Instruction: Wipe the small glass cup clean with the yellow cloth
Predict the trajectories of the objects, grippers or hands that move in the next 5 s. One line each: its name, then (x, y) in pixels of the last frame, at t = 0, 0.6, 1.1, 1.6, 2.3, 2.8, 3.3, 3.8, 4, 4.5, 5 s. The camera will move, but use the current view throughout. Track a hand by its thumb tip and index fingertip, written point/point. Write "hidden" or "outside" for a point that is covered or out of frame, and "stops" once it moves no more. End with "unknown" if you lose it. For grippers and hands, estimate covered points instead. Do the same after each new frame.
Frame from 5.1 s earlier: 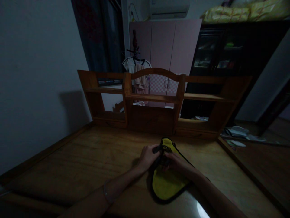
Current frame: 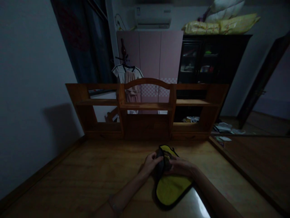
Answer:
right hand: (170, 163)/(164, 156) (171, 163)/(165, 157) (170, 160)/(163, 157) (168, 158)/(162, 156) (167, 158)/(161, 157) (167, 159)/(162, 157) (167, 161)/(162, 156) (168, 161)/(164, 161) (168, 156)/(165, 165) (169, 150)/(166, 162) unknown

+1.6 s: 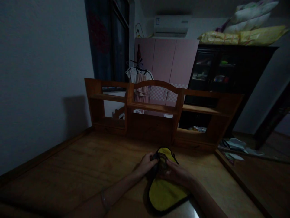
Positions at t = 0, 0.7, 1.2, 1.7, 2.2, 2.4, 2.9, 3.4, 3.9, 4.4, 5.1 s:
small glass cup: (162, 165) (162, 165) (163, 167) (163, 169) (165, 170) (168, 169) (168, 165) (168, 165) (167, 164) (165, 165) (165, 168)
left hand: (159, 160)/(158, 158) (158, 162)/(156, 159) (159, 162)/(156, 160) (161, 160)/(158, 159) (163, 161)/(163, 159) (163, 160)/(163, 162) (162, 160)/(163, 160) (160, 161)/(161, 159) (162, 160)/(163, 160) (161, 159)/(162, 160) (161, 160)/(162, 158)
right hand: (167, 162)/(161, 158) (166, 162)/(160, 159) (166, 162)/(161, 159) (166, 164)/(161, 159) (167, 164)/(162, 164) (168, 159)/(163, 168) (169, 154)/(164, 165) unknown

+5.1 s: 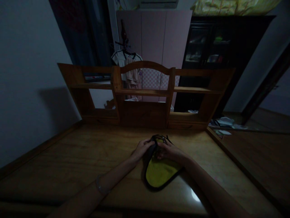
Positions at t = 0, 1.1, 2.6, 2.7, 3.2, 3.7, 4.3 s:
left hand: (155, 142)/(156, 140) (155, 142)/(154, 138) (154, 142)/(153, 138) (154, 142)/(153, 138) (154, 142)/(153, 137) (154, 142)/(153, 139) (153, 142)/(148, 142)
right hand: (158, 144)/(157, 140) (157, 145)/(156, 139) (157, 147)/(156, 138) (157, 147)/(156, 138) (157, 149)/(156, 137) (157, 150)/(157, 136) (155, 152)/(156, 136)

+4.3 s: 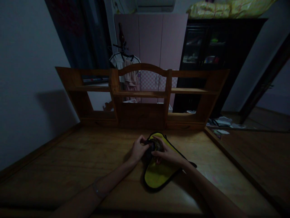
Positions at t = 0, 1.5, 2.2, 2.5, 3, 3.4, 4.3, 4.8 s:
left hand: (151, 143)/(147, 143) (155, 147)/(156, 138) (156, 149)/(157, 138) (157, 149)/(159, 138) (151, 145)/(154, 140) (152, 143)/(153, 141) (155, 147)/(157, 140) (153, 144)/(155, 144)
right hand: (154, 153)/(155, 137) (157, 149)/(156, 137) (160, 152)/(161, 143) (162, 152)/(161, 144) (154, 156)/(158, 140) (155, 152)/(157, 134) (156, 158)/(157, 140) (157, 147)/(156, 139)

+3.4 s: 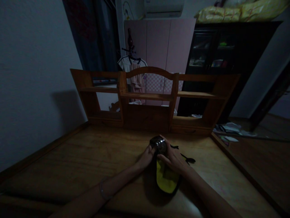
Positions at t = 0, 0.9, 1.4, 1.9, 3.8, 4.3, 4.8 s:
small glass cup: (160, 146) (165, 153) (163, 150) (162, 151) (165, 145) (163, 147) (162, 149)
yellow cloth with black trim: (166, 171) (165, 174) (166, 172) (166, 170) (165, 165) (162, 165) (162, 168)
right hand: (159, 155)/(162, 136) (161, 161)/(162, 143) (161, 150)/(161, 142) (158, 163)/(161, 140) (163, 148)/(164, 138) (157, 156)/(162, 138) (157, 157)/(162, 139)

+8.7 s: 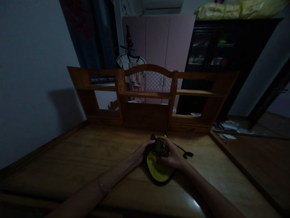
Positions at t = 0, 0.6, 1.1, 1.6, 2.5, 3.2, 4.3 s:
small glass cup: (160, 147) (164, 144) (164, 143) (159, 143) (155, 144) (157, 147) (160, 148)
right hand: (160, 157)/(160, 138) (159, 153)/(163, 136) (159, 151)/(164, 136) (166, 139)/(162, 136) (158, 154)/(159, 136) (157, 157)/(157, 138) (160, 159)/(158, 137)

